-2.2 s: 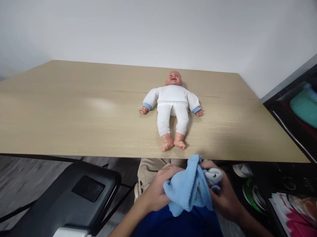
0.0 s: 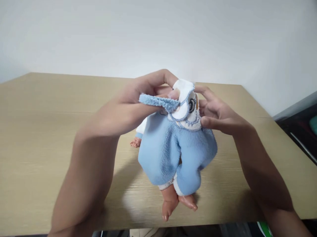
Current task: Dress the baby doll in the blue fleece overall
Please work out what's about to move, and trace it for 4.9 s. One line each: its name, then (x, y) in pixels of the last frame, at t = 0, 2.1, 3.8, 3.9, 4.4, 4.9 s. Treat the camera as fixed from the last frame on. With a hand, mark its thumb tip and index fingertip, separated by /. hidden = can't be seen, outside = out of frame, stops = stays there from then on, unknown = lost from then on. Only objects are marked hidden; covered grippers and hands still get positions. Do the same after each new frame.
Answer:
blue fleece overall: (178, 137) (179, 142) (187, 143) (188, 163) (178, 186) (177, 167)
left hand: (184, 100)/(177, 102) (175, 121)/(169, 111) (175, 143)/(175, 137) (166, 159)/(176, 138) (172, 186)/(168, 192) (167, 163)/(166, 161)
right hand: (201, 123)/(180, 94) (195, 162)/(187, 150) (204, 163)/(181, 139) (196, 186)/(180, 150) (180, 185)/(181, 183) (179, 165)/(179, 162)

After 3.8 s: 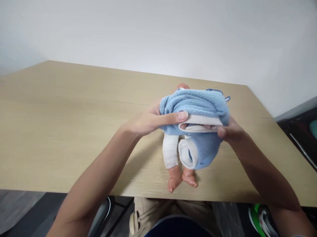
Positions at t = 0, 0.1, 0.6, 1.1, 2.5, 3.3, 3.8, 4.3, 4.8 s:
blue fleece overall: (197, 123) (197, 138) (183, 165) (182, 153) (177, 155) (185, 153) (187, 154) (191, 152) (193, 153)
left hand: (191, 118)/(186, 120) (183, 129)/(187, 121) (179, 164)/(174, 170) (174, 148)/(172, 147) (161, 158)/(157, 148) (162, 146)/(163, 126) (199, 142)/(192, 135) (200, 135)/(189, 137) (201, 146)/(199, 137)
right hand: (211, 134)/(191, 123) (203, 152)/(189, 130) (184, 165)/(185, 163) (183, 150)/(184, 148) (180, 159)/(178, 151) (198, 148)/(191, 134) (200, 152)/(193, 135) (208, 137)/(203, 134) (207, 134)/(207, 133)

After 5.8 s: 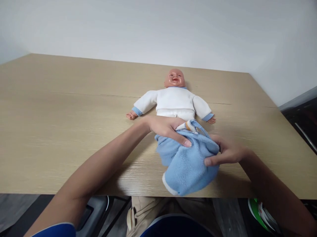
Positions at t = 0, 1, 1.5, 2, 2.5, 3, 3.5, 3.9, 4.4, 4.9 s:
blue fleece overall: (187, 157) (186, 144) (188, 139) (188, 138) (192, 150) (193, 165) (194, 163) (191, 156) (191, 146) (183, 145)
left hand: (192, 157)/(189, 151) (175, 166)/(186, 154) (187, 152)/(196, 143) (183, 156)/(198, 141) (188, 169)/(199, 158) (185, 162)/(188, 149) (187, 161)/(189, 148) (188, 161)/(188, 144) (187, 157)/(188, 142) (176, 147)/(170, 136)

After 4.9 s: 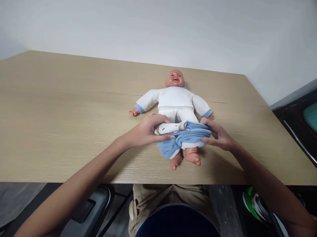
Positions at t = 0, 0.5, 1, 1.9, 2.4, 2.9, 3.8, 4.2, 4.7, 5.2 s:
blue fleece overall: (182, 137) (181, 134) (173, 132) (172, 127) (172, 127) (173, 126) (172, 127) (173, 125) (173, 124) (174, 128)
baby doll: (175, 110) (175, 110) (175, 110) (173, 119) (172, 119) (173, 118) (173, 120) (173, 118) (173, 118) (174, 121)
left hand: (177, 138)/(171, 130) (166, 128)/(165, 123) (162, 111)/(158, 112) (159, 104)/(162, 108) (156, 120)/(160, 114) (158, 109)/(160, 109) (158, 111)/(155, 112) (158, 110)/(157, 110) (160, 110)/(157, 110) unknown
right hand: (199, 141)/(199, 132) (191, 115)/(191, 117) (189, 120)/(190, 122) (188, 111)/(183, 109) (188, 121)/(188, 116) (188, 111)/(186, 113) (189, 114)/(191, 113) (191, 109)/(189, 108) (188, 110)/(188, 106) (193, 109)/(194, 113)

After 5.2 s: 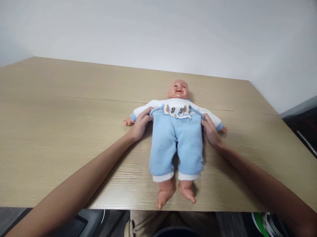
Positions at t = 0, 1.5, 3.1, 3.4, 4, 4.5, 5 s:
right hand: (198, 118)/(199, 122) (154, 104)/(148, 98) (169, 101)/(173, 101) (171, 100)/(174, 100) (174, 106)/(181, 109) (192, 113)/(195, 108) (214, 127)/(217, 119)

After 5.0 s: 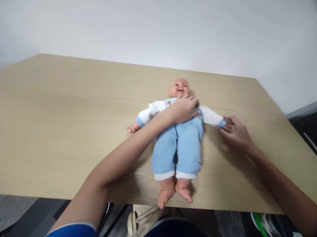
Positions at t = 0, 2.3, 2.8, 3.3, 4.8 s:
left hand: (198, 112)/(197, 108) (188, 99)/(190, 98) (191, 104)/(192, 104) (191, 102)/(189, 102) (168, 108)/(167, 108)

